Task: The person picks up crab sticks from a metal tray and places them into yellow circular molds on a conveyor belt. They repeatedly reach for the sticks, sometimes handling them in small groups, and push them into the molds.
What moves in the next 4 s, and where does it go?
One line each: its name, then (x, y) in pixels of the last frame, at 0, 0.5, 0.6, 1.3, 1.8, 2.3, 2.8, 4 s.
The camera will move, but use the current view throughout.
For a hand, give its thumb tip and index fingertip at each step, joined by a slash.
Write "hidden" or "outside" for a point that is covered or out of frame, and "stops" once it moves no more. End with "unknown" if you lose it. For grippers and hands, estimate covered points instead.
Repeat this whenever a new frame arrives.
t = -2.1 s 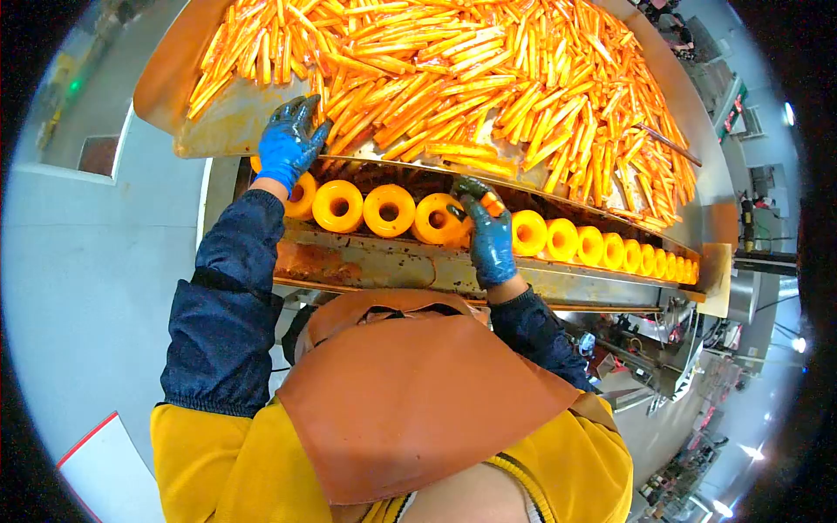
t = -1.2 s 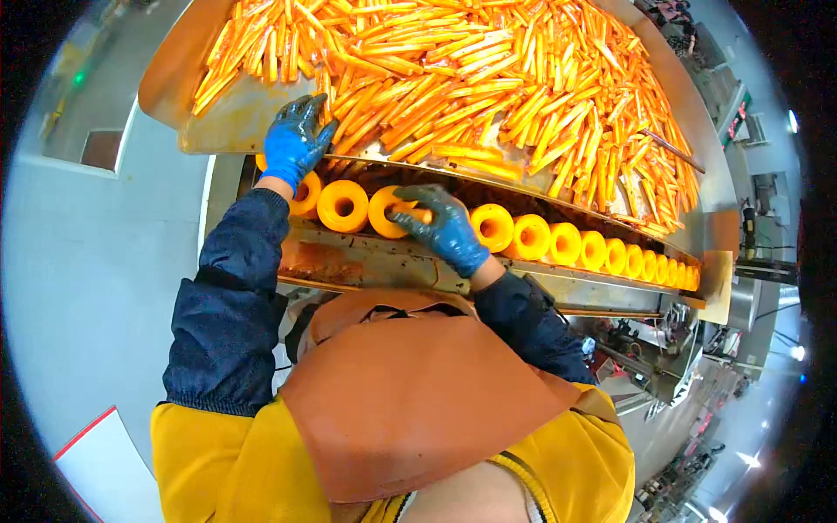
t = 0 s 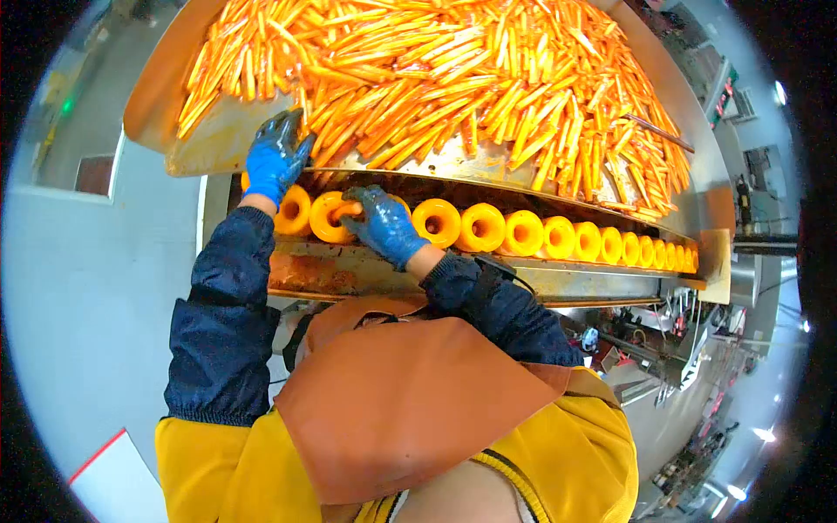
bunch of orange crab sticks: hidden (568, 170) (568, 169) (559, 120) (493, 205) (441, 223) (501, 214) hidden
left hand: (310, 136)/(299, 111) (309, 137)/(300, 111) (309, 138)/(300, 111) (306, 137)/(298, 113) (310, 135)/(302, 110) (310, 134)/(302, 110) (310, 135)/(301, 111) (522, 154)/(534, 127)
right hand: (344, 220)/(350, 198) (582, 168)/(589, 166) (572, 161)/(575, 161) (561, 125)/(567, 112) (492, 184)/(493, 180) (446, 228)/(451, 213) (503, 224)/(500, 208) (568, 176)/(557, 155)

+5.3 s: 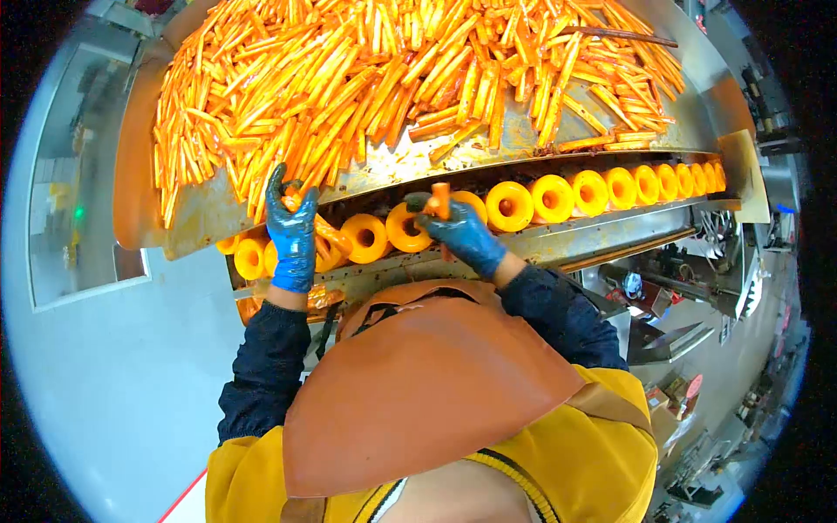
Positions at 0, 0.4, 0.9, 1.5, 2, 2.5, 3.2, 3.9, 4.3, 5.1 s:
bunch of orange crab sticks: (438, 204) (406, 213) (439, 212) hidden hidden hidden hidden hidden hidden hidden
bunch of orange crab sticks: (318, 225) (318, 237) (292, 242) (306, 228) (335, 243) hidden hidden hidden hidden hidden
bunch of orange crab sticks: hidden hidden hidden hidden hidden (489, 69) (394, 219) (361, 224) (393, 224) (430, 219)
bunch of orange crab sticks: hidden hidden hidden hidden hidden (293, 133) (276, 205) (296, 268) (272, 276) (257, 252)
left hand: (313, 191)/(283, 167) (314, 206)/(301, 196) (287, 211)/(273, 210) (320, 216)/(302, 200) (341, 245)/(343, 217) (328, 162)/(321, 120) (259, 182)/(264, 175) (291, 254)/(293, 247) (266, 259)/(266, 250) (265, 246)/(254, 245)
right hand: (421, 224)/(417, 221) (384, 223)/(382, 215) (427, 219)/(428, 200) (491, 151)/(484, 140) (476, 99)/(461, 96) (486, 92)/(489, 71) (384, 219)/(381, 212) (348, 233)/(349, 213) (379, 216)/(374, 208) (421, 208)/(414, 200)

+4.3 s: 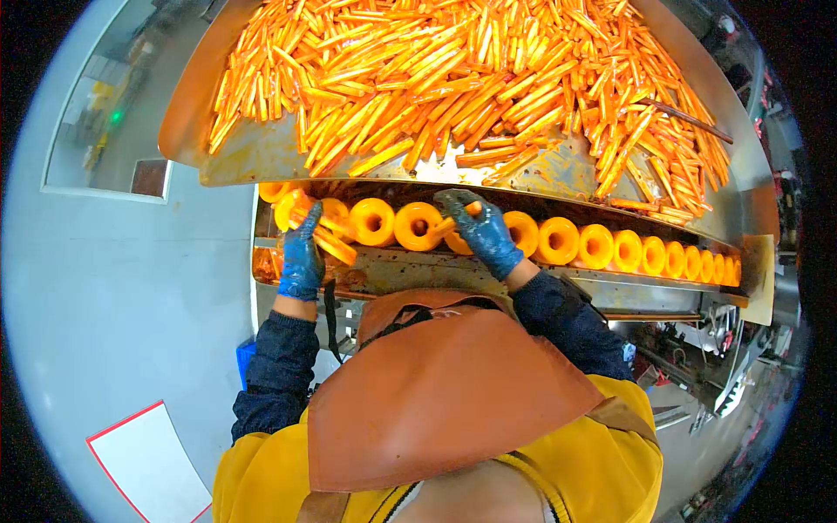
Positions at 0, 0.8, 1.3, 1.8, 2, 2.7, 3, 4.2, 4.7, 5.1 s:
bunch of orange crab sticks: (455, 220) (488, 226) (507, 223) (514, 219) (515, 211) hidden hidden hidden hidden hidden
bunch of orange crab sticks: (318, 230) (303, 204) (294, 204) (292, 207) (305, 203) (285, 206) (306, 209) hidden hidden hidden
bunch of orange crab sticks: (489, 156) (489, 156) (489, 156) (489, 156) (489, 156) (479, 160) (485, 133) (359, 201) (352, 202) (303, 215)
left hand: (319, 211)/(319, 204) (314, 201)/(302, 197) (315, 200)/(305, 198) (290, 196)/(289, 190) (326, 197)/(301, 182) (309, 209)/(309, 199) (324, 205)/(315, 186) (292, 154)/(286, 148) stops
right hand: (445, 207)/(440, 199) (485, 213)/(479, 205) (503, 210)/(499, 200) (499, 210)/(494, 200) (501, 209)/(496, 200) (505, 157)/(491, 141) (494, 146)/(498, 131) (344, 215)/(351, 210) (342, 209)/(349, 202) (302, 220)/(311, 209)

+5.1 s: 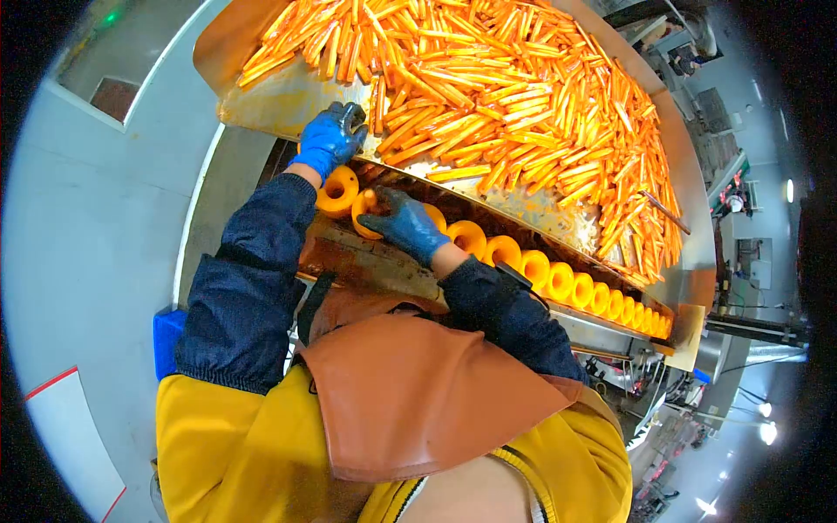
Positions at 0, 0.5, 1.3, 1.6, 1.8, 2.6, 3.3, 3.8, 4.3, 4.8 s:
bunch of orange crab sticks: (459, 173) (459, 171) (422, 203) (426, 200) (428, 207) hidden hidden hidden hidden hidden
bunch of orange crab sticks: hidden hidden hidden hidden hidden hidden (580, 170) (439, 202) (408, 185) (444, 200)
single orange crab stick: hidden hidden hidden hidden hidden hidden hidden hidden (370, 233) (362, 278)
right hand: (368, 207)/(375, 197) (468, 170)/(460, 156) (413, 208)/(423, 213) (402, 199)/(402, 187) (407, 196)/(409, 176) (545, 165)/(540, 130) (582, 160)/(590, 155) (422, 205)/(426, 197) (397, 199)/(410, 185) (425, 214)/(426, 211)

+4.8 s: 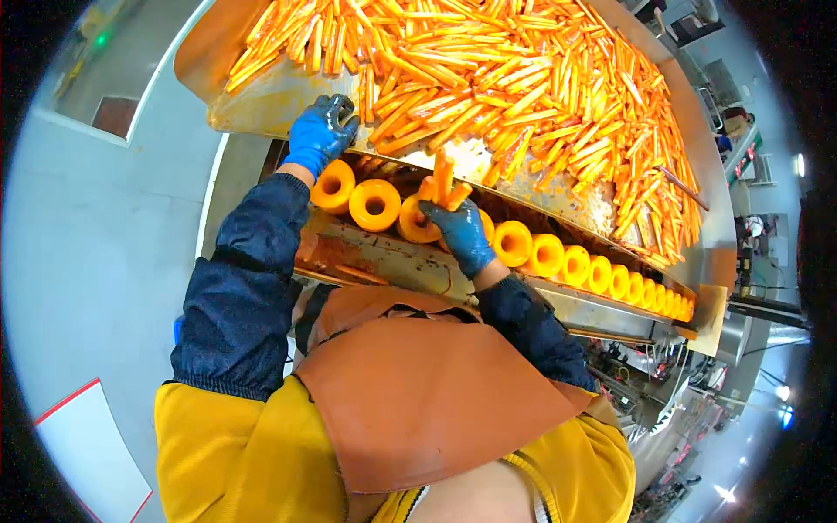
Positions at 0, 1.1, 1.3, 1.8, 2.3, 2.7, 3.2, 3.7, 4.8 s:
bunch of orange crab sticks: (443, 187) (434, 203) (440, 198) (418, 169) hidden hidden hidden hidden hidden
single orange crab stick: (362, 275) (367, 265) (339, 217) (315, 169) hidden hidden hidden hidden hidden
bunch of orange crab sticks: hidden hidden hidden hidden hidden hidden (531, 162) (563, 181) (457, 171)
left hand: (354, 118)/(346, 106) (358, 280)/(362, 262) (346, 228)/(341, 207) (332, 173)/(325, 150) (329, 138)/(329, 118) (474, 140)/(467, 95) (373, 113)/(374, 94) (362, 115)/(359, 100) (363, 117)/(358, 101)
right hand: (423, 203)/(425, 200) (444, 216)/(449, 197) (457, 212)/(459, 193) (393, 189)/(405, 185) (464, 175)/(453, 159) (537, 163)/(519, 149) (522, 150)/(543, 145) (573, 175)/(558, 170) (413, 182)/(411, 179)

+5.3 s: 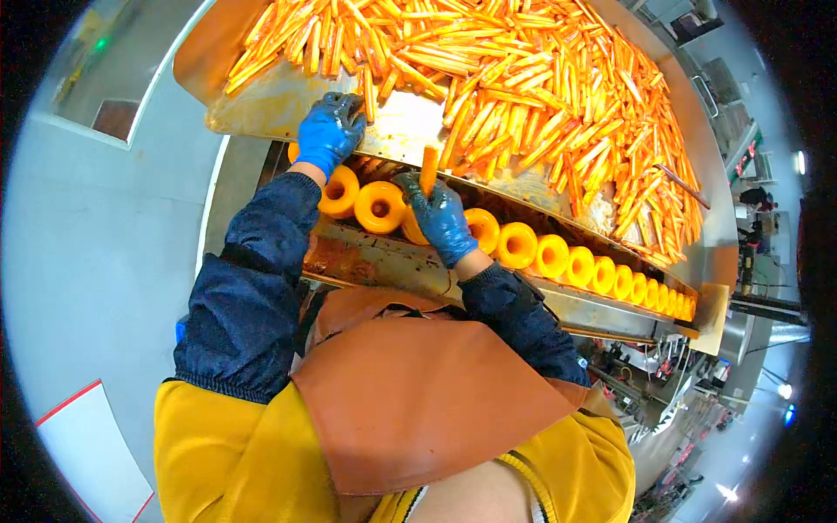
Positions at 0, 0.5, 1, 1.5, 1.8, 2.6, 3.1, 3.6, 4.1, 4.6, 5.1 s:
bunch of orange crab sticks: (428, 173) (379, 204) hidden hidden hidden hidden hidden hidden hidden hidden hidden
bunch of orange crab sticks: hidden hidden (522, 107) (414, 187) (436, 192) (470, 211) (458, 210) (454, 209) (410, 206) hidden hidden
bunch of orange crab sticks: hidden hidden hidden (499, 155) (499, 155) (499, 155) (499, 155) (499, 155) (499, 155) (506, 138) (452, 187)
right hand: (403, 192)/(402, 182) (401, 198)/(397, 187) (513, 111)/(520, 94) (399, 184)/(400, 175) (421, 200)/(424, 194) (470, 235)/(476, 204) (448, 214)/(449, 207) (444, 214)/(453, 209) (405, 207)/(408, 196) (493, 148)/(499, 133) (434, 195)/(441, 186)

